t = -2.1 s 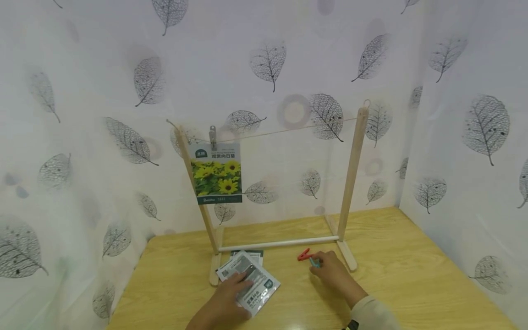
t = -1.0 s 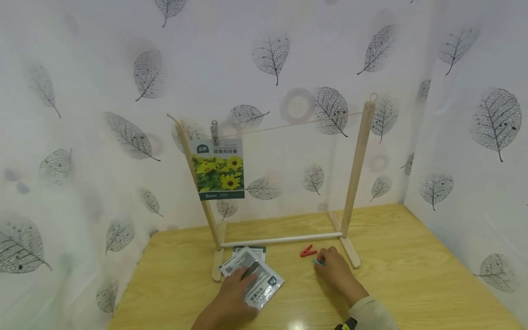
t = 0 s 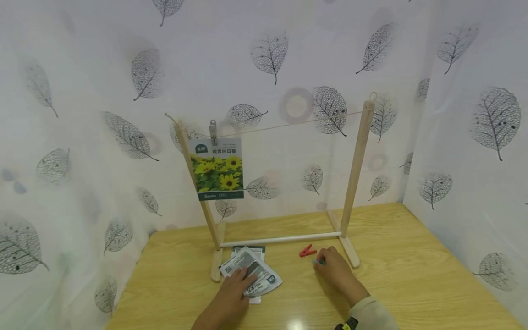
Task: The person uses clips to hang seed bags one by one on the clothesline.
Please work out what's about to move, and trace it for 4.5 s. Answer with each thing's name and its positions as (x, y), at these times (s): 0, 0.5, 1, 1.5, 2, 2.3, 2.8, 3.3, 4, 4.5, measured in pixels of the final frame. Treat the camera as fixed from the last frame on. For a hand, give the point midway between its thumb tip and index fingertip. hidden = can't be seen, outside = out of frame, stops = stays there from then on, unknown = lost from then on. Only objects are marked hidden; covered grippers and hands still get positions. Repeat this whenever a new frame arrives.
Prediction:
seed packet with purple leaf picture: (252, 273) (254, 277) (255, 274) (253, 267) (251, 261) (249, 256) (242, 252) stops
light blue clip: (319, 261) (320, 261) (319, 260) (319, 259) (316, 258) (316, 258) (317, 254) stops
left hand: (250, 289) (250, 287) (249, 284) (247, 279) (242, 273) (238, 267) (229, 261) (223, 258) stops
right hand: (317, 265) (317, 265) (317, 264) (315, 263) (313, 260) (312, 258) (314, 256) (311, 249) (312, 243) (312, 242)

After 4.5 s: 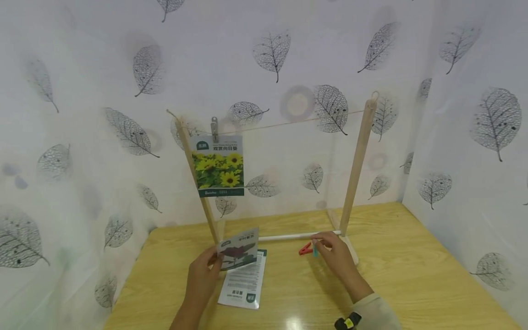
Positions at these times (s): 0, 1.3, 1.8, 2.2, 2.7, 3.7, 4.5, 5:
seed packet with purple leaf picture: (239, 249) (241, 251) (243, 248) (244, 245) (246, 243) (249, 239) (249, 234) (250, 232)
light blue clip: (315, 248) (315, 243) (315, 240) (318, 236) (319, 231) (321, 226) (318, 218) (315, 215)
left hand: (222, 252) (224, 250) (226, 248) (226, 245) (229, 242) (232, 238) (231, 233) (232, 231)
right hand: (311, 241) (313, 234) (313, 231) (315, 228) (318, 224) (320, 220) (317, 212) (314, 208)

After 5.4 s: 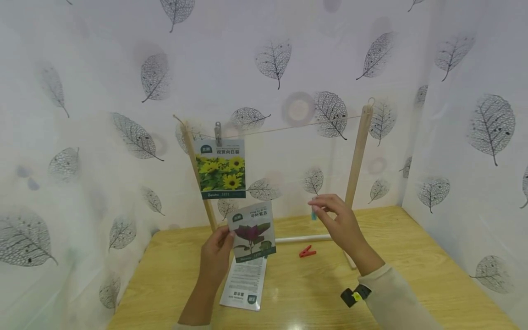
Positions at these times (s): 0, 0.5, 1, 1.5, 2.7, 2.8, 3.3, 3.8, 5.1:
seed packet with purple leaf picture: (252, 232) (255, 229) (258, 226) (257, 225) (258, 222) (258, 221) (258, 219) (258, 217) (262, 213)
light blue clip: (314, 212) (312, 206) (311, 199) (311, 191) (306, 172) (306, 170) (300, 162) (294, 156) (284, 134)
left hand: (234, 230) (236, 225) (238, 221) (238, 220) (239, 218) (239, 217) (237, 216) (239, 213) (245, 212)
right hand: (312, 206) (311, 202) (312, 197) (313, 191) (309, 173) (308, 170) (302, 162) (296, 155) (286, 132)

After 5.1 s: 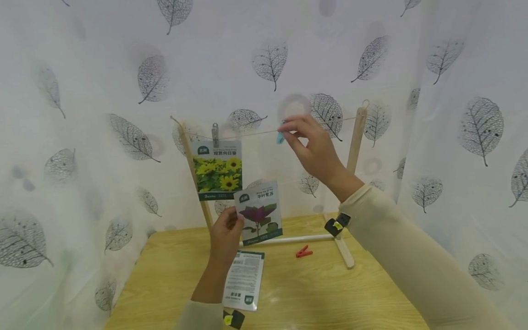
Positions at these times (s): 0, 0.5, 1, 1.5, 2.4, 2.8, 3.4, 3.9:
seed packet with purple leaf picture: (259, 214) (260, 210) (260, 206) (261, 200) (261, 195) (263, 192) (262, 186) (262, 184)
light blue clip: (280, 135) (276, 129) (272, 125) (269, 123) (266, 125) (266, 128) (265, 132) (263, 135)
left hand: (242, 212) (244, 209) (243, 204) (242, 198) (244, 192) (244, 189) (242, 183) (241, 177)
right hand: (282, 133) (277, 126) (272, 120) (267, 117) (263, 116) (261, 119) (261, 122) (258, 125)

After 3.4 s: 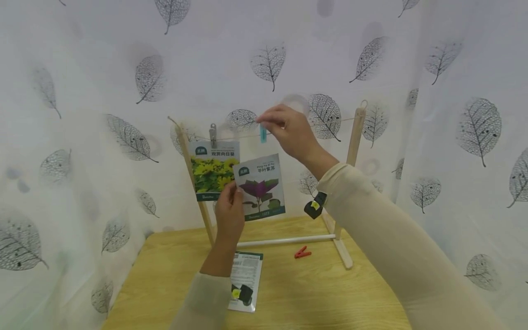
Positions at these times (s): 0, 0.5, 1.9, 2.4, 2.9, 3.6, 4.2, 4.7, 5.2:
seed packet with purple leaf picture: (260, 187) (260, 184) (263, 177) (263, 176) (260, 175) (259, 174) (262, 171) stops
left hand: (241, 183) (239, 178) (242, 170) (242, 168) (240, 167) (239, 172) (237, 175) (238, 179) (238, 183)
right hand: (259, 122) (256, 125) (257, 125) (255, 127) (256, 128) (257, 131) (257, 128) (268, 127) (275, 132)

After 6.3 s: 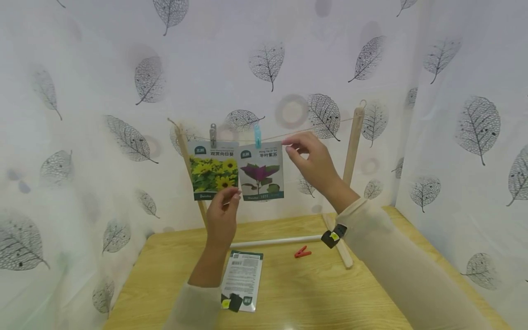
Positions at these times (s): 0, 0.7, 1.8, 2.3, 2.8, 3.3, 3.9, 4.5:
left hand: (238, 192) (237, 194) (236, 198) (238, 201) (237, 205) (237, 209) (237, 214) (237, 219)
right hand: (285, 145) (288, 152) (291, 164) (293, 171) (295, 177) (296, 183) (298, 191) (300, 196)

